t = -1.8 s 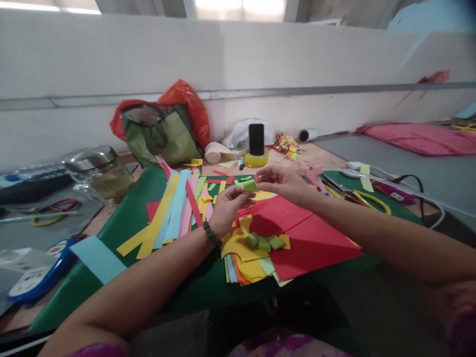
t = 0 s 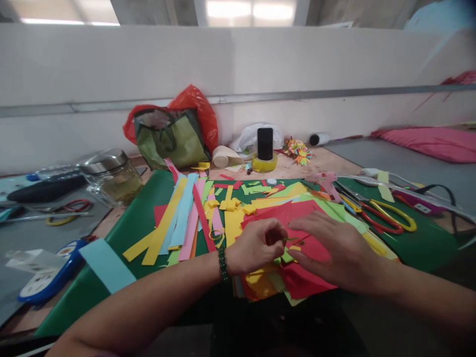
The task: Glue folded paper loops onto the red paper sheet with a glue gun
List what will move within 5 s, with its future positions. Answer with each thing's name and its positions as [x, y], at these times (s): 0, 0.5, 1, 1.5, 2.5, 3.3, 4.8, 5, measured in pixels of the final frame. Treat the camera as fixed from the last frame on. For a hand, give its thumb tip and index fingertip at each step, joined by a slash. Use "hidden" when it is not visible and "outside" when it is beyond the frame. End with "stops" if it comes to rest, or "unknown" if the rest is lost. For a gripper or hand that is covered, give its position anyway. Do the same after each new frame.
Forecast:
folded green paper loop: [286, 240] [292, 231] [292, 238] [290, 242] stops
left hand: [282, 245]/[283, 241] [284, 234]/[284, 234] [265, 243]/[270, 254] [266, 244]/[272, 250] [265, 248]/[271, 253] [264, 249]/[271, 254] stops
right hand: [292, 243]/[287, 232] [294, 230]/[297, 227] [289, 235]/[293, 235] [289, 236]/[291, 237] [290, 237]/[290, 246] [290, 238]/[292, 249] [296, 248]/[290, 255] [296, 244]/[289, 251]

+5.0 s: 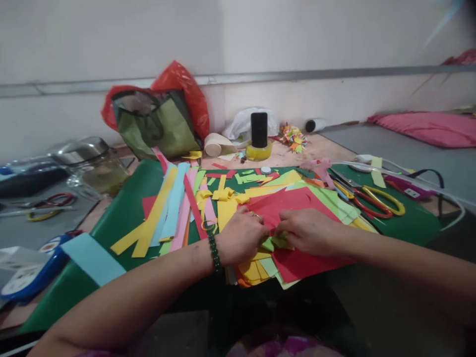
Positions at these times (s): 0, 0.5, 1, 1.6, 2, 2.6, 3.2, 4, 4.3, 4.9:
red paper sheet: [301, 246] [301, 246] [301, 246] [301, 246] [301, 246] [320, 233] [313, 231] stops
left hand: [256, 241]/[263, 242] [260, 239]/[260, 240] [266, 239]/[265, 244] [265, 240]/[265, 244] [232, 186]/[239, 185] [228, 187]/[228, 178] [203, 178]/[206, 180] [205, 180]/[209, 177] [208, 185]/[214, 185] [207, 176]/[214, 173]
right hand: [288, 232]/[281, 239] [222, 199]/[223, 191] [225, 181]/[226, 173] [254, 162]/[255, 167] [288, 203]/[280, 191] [287, 196]/[281, 199] [271, 174]/[262, 179] [256, 177]/[259, 177] [257, 171]/[257, 173] [249, 161]/[235, 152]

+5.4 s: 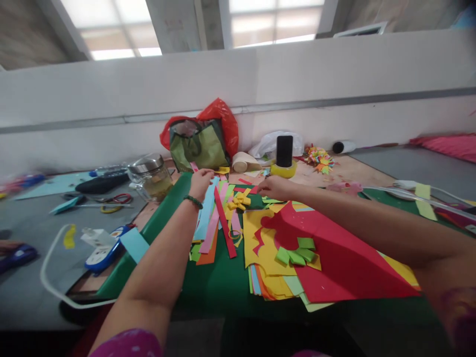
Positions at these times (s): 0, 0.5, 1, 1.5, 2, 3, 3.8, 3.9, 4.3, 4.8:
left hand: [214, 175]/[216, 173] [221, 194]/[223, 187] [210, 183]/[212, 174] [221, 186]/[219, 179] [224, 181]/[222, 178] [199, 163]/[202, 164] [212, 194]/[213, 183] [208, 191]/[208, 183] [205, 185]/[204, 183] [202, 185]/[201, 179]
right hand: [262, 193]/[255, 194] [260, 201]/[257, 197] [257, 185]/[250, 185] [330, 204]/[318, 204] [378, 268]/[360, 249] [368, 282]/[353, 260] [379, 284]/[352, 261] stops

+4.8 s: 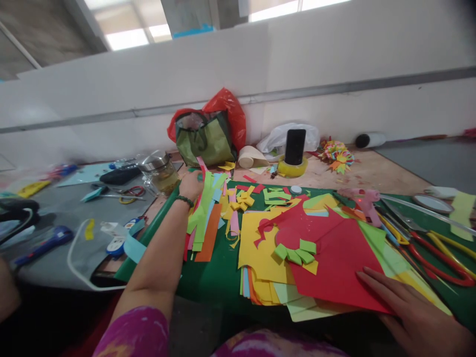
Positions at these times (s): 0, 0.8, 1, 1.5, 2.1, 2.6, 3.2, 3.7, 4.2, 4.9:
folded green paper loop: [307, 246] [307, 246] [307, 246] [307, 246] hidden hidden [314, 229] [308, 229] stops
red paper sheet: [333, 255] [333, 255] [333, 255] [333, 255] [341, 235] [363, 228] [328, 248] [326, 252] [329, 264] [329, 264]
bunch of colored paper strips: [203, 209] [204, 219] [204, 218] [202, 215] [202, 216] [205, 210] [205, 210] [205, 210] [205, 210] [202, 219]
left hand: [205, 183]/[205, 176] [215, 195]/[211, 187] [211, 193]/[210, 183] [205, 186]/[207, 186] [215, 183]/[210, 174] [274, 267]/[279, 222] [286, 300]/[288, 251] [266, 262]/[264, 242] [191, 123]/[200, 124] [218, 199]/[211, 192]
right hand: [376, 300]/[353, 273] [381, 304]/[354, 272] [382, 305]/[355, 272] [379, 304]/[354, 273] [397, 289]/[371, 270] [417, 257]/[393, 244] [392, 294]/[346, 270] [379, 294]/[339, 272] [342, 306]/[336, 269] unknown

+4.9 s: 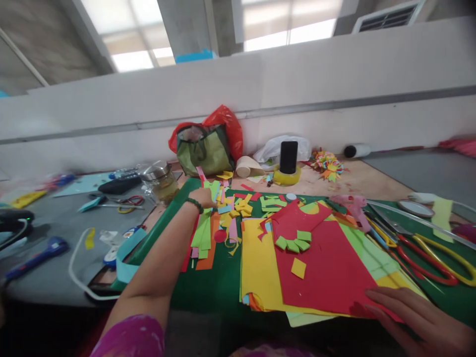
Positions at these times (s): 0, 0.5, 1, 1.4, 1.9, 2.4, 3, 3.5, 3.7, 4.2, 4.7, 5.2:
long green paper strip: hidden [199, 206] [194, 167] [259, 198] [262, 211] [264, 230] [268, 239] [267, 239] [271, 230] [273, 214] [266, 201] [295, 219]
bunch of colored paper strips: [202, 226] [199, 212] stops
left hand: [217, 206]/[210, 200] [209, 191]/[205, 194] [202, 170]/[200, 179] [261, 193]/[254, 199] [258, 185]/[275, 189] [276, 206]/[274, 217] [290, 219]/[296, 234] [290, 219]/[297, 239] [289, 218]/[280, 228] [271, 196]/[263, 209] [264, 189]/[254, 197] [274, 214]/[268, 216]

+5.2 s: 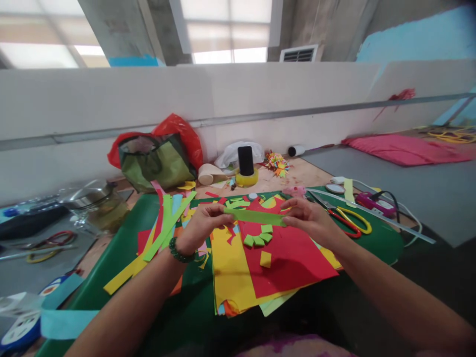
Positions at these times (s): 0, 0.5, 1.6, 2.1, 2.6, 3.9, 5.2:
long green paper strip: [254, 217] [254, 274] [245, 238] [246, 240] [242, 237] [254, 237] [265, 244]
yellow utility knife: [332, 217] [332, 217] hidden [312, 208] [370, 242] [317, 290] [307, 279]
left hand: [236, 217]/[232, 221] [268, 270]/[259, 291] [258, 225]/[251, 238] [262, 230]/[251, 241] [263, 235]/[255, 240] [266, 249]/[255, 251] [271, 247]/[257, 262]
right hand: [280, 219]/[281, 211] [282, 259]/[267, 256] [335, 222]/[336, 226] [310, 209]/[313, 201] [378, 251]/[362, 237] [322, 298]/[299, 273] [310, 280]/[290, 257]

